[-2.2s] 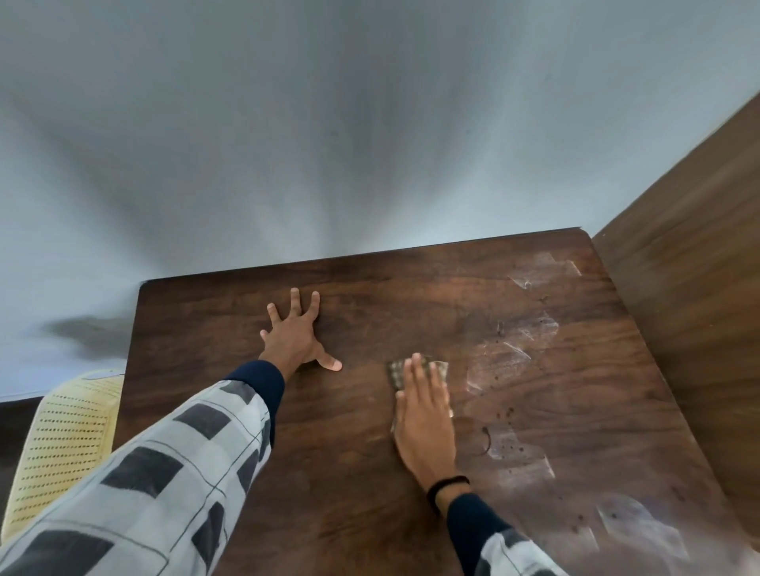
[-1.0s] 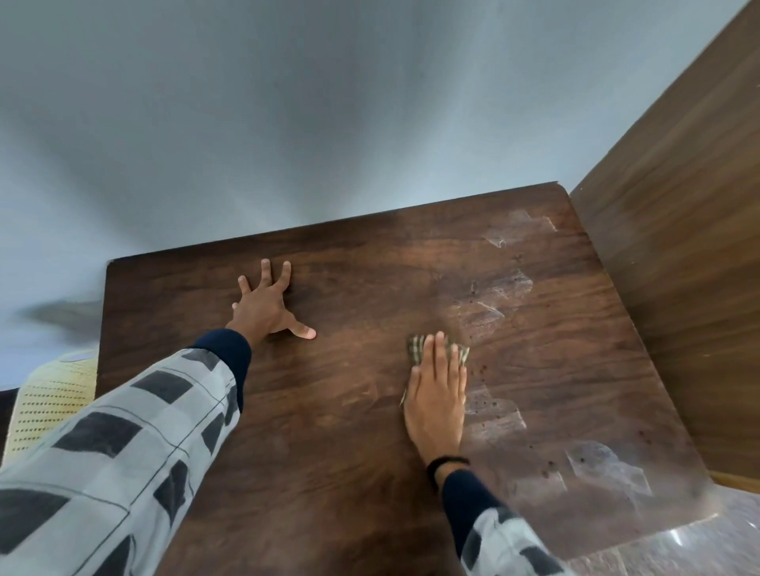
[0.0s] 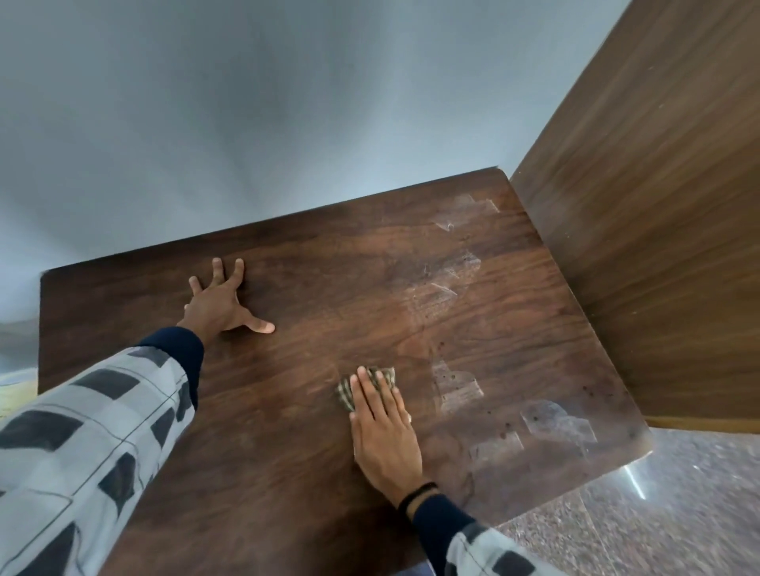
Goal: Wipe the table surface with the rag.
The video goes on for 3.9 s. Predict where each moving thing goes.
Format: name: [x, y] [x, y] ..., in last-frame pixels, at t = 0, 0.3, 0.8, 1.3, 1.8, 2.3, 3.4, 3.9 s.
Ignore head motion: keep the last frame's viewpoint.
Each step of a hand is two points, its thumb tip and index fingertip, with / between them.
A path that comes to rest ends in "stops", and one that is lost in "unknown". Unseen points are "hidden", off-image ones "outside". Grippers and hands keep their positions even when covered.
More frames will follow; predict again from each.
checkered rag: [368, 390] [417, 399] [409, 442] [404, 441] [407, 455] [455, 499] [446, 460] [461, 436]
left hand: [272, 335]/[241, 263] [272, 336]/[241, 263] [271, 336]/[242, 263] [271, 336]/[239, 264] [303, 349]/[280, 289] [360, 463]/[338, 366] stops
right hand: [358, 413]/[358, 376] [403, 418]/[414, 384] [394, 464]/[409, 427] [387, 460]/[399, 423] [393, 477]/[399, 438] [442, 524]/[445, 479] [433, 484]/[430, 442] [450, 460]/[449, 421]

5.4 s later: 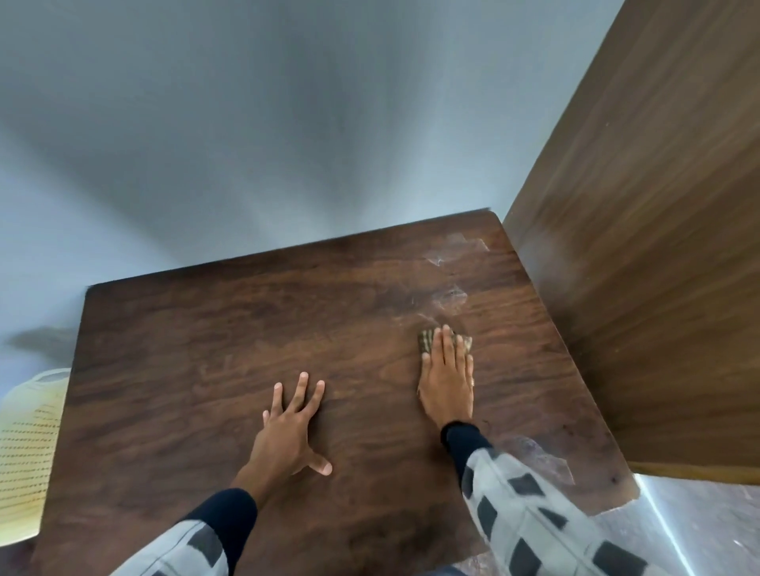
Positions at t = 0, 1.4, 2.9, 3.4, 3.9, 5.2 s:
checkered rag: [445, 346] [398, 298] [397, 253] [394, 262] [389, 282] [418, 347]
left hand: [330, 475]/[316, 380] [341, 357]/[315, 289] stops
right hand: [429, 357]/[441, 335] [388, 309]/[391, 287] [384, 263]/[391, 246] [381, 272]/[386, 257] [381, 293]/[383, 275] [404, 362]/[412, 335]

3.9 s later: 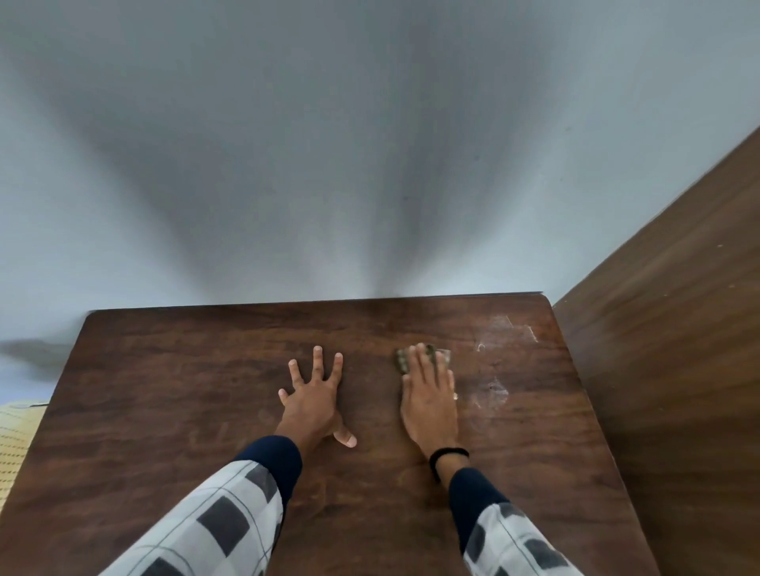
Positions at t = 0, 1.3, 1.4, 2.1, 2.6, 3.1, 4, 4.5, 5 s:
checkered rag: [424, 363] [448, 454] [453, 437] [487, 513] [481, 552] outside outside outside outside
left hand: [353, 447]/[338, 354] [354, 451]/[340, 357] [352, 450]/[339, 357] [352, 452]/[340, 357] [353, 452]/[340, 357] [352, 452]/[340, 358] outside/[437, 478] stops
right hand: [413, 377]/[417, 352] [430, 472]/[443, 436] [441, 452]/[451, 419] [465, 527]/[486, 495] [454, 563]/[484, 533] outside/[497, 564] outside outside outside

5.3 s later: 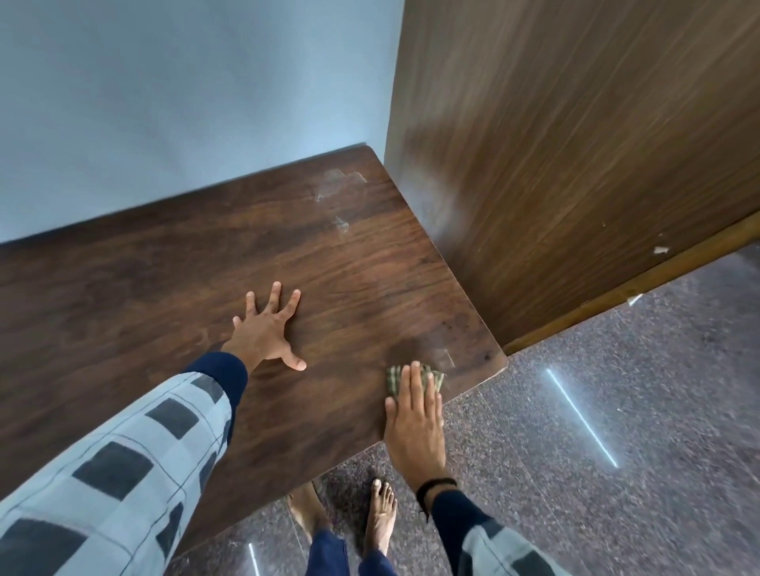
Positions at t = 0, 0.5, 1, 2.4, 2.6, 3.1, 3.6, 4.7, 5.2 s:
checkered rag: [414, 384] [406, 366] [387, 338] [345, 250] [376, 225] [349, 241] [322, 214] [329, 167] [311, 168]
left hand: [302, 374]/[297, 293] [301, 373]/[296, 292] [300, 373]/[295, 290] [298, 372]/[295, 289] [300, 372]/[293, 289] [311, 275]/[276, 210] [300, 267]/[263, 210] stops
right hand: [393, 398]/[413, 368] [384, 383]/[401, 352] [372, 354]/[380, 326] [333, 261]/[336, 242] [362, 235]/[370, 216] [337, 254]/[339, 234] [316, 228]/[312, 208] [318, 177]/[323, 159] [304, 179]/[306, 163]

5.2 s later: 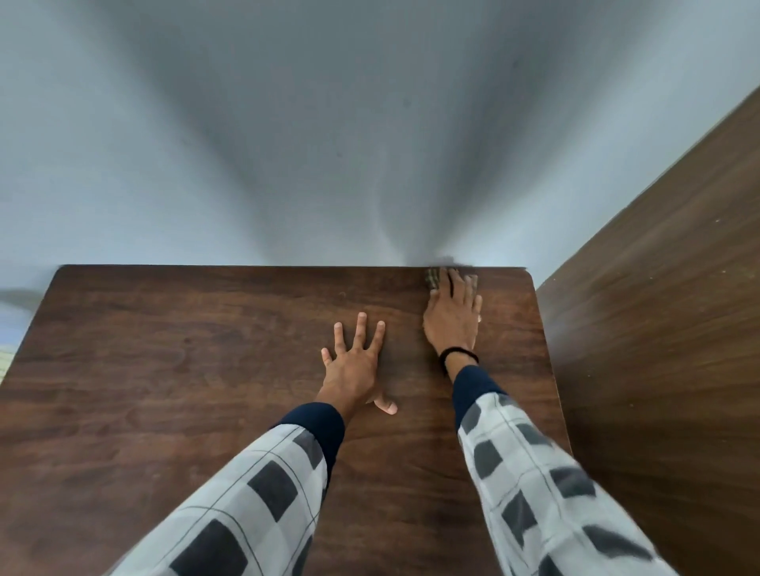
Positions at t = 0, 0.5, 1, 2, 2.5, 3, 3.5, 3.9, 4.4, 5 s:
checkered rag: [451, 284] [469, 310] [457, 358] [456, 413] [479, 448] [499, 475] [516, 489] [518, 569] [521, 566] outside
left hand: [392, 416]/[378, 322] [393, 414]/[379, 321] [393, 414]/[380, 321] [392, 417]/[380, 324] [390, 417]/[378, 325] [391, 420]/[382, 328] [389, 421]/[382, 329] [394, 423]/[388, 337] [434, 559]/[462, 443] [433, 556]/[462, 442]
right hand: [438, 295]/[447, 274] [451, 324]/[464, 301] [438, 375]/[451, 346] [436, 429]/[447, 395] [460, 462]/[478, 432] [479, 490]/[500, 460] [494, 500]/[519, 473] outside/[520, 549] outside/[523, 544] outside

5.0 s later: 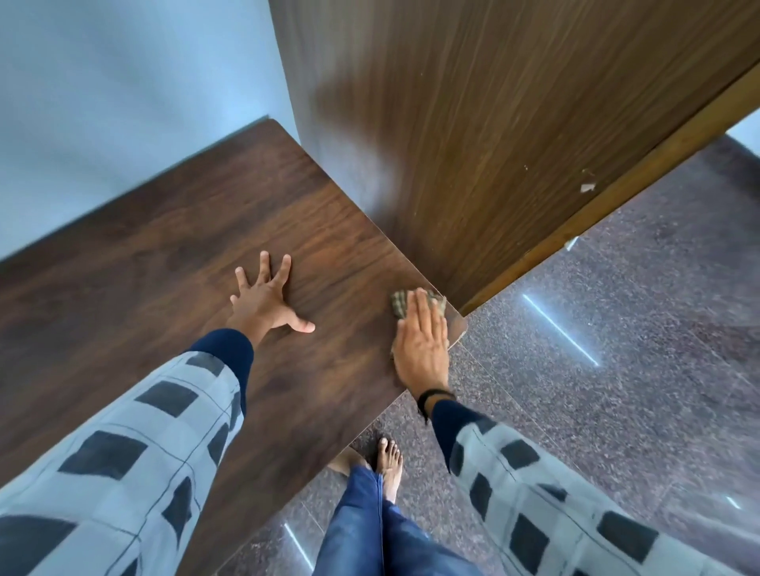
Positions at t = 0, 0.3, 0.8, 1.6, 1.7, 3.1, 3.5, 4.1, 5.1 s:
checkered rag: [418, 308] [381, 327] [391, 309] [398, 308] [399, 296] [414, 274] [384, 252] [373, 237] [316, 205]
left hand: [312, 336]/[287, 258] [312, 335]/[287, 257] [312, 336]/[287, 257] [313, 335]/[287, 257] [312, 335]/[287, 258] [310, 334]/[284, 255] [311, 333]/[284, 256] [262, 270]/[226, 201] [257, 264]/[222, 199]
right hand: [407, 322]/[417, 293] [369, 346]/[375, 315] [378, 324]/[391, 294] [380, 323]/[397, 295] [385, 310]/[398, 282] [400, 287]/[414, 262] [371, 269]/[379, 244] [357, 252]/[370, 228] [301, 220]/[310, 195]

